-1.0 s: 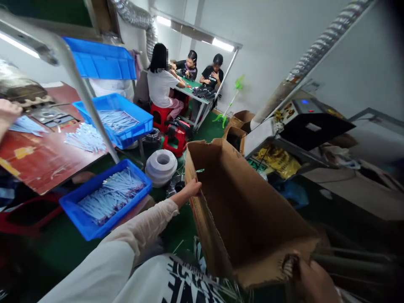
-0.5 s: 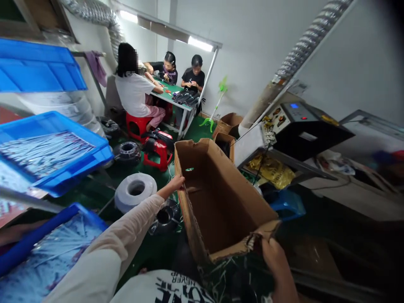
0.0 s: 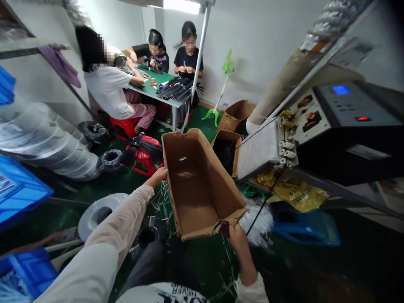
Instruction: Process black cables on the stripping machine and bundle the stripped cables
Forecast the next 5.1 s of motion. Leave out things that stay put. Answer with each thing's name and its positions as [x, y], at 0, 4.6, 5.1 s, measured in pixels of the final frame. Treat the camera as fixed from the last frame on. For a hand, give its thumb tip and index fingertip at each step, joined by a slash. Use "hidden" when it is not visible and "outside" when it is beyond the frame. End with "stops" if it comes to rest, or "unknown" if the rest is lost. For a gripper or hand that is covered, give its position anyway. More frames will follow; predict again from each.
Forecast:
large empty cardboard box: [199, 185] [239, 69] [239, 69]
left hand: [172, 168]/[172, 171] [248, 110]/[248, 113] [234, 108]/[236, 111]

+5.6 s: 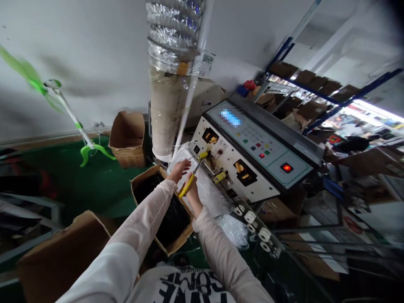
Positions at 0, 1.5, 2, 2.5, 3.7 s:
yellow-handled scissors: [189, 182] hidden [297, 184] [287, 136] [316, 141]
left hand: [187, 159]/[190, 163] [190, 150]/[191, 152] unknown

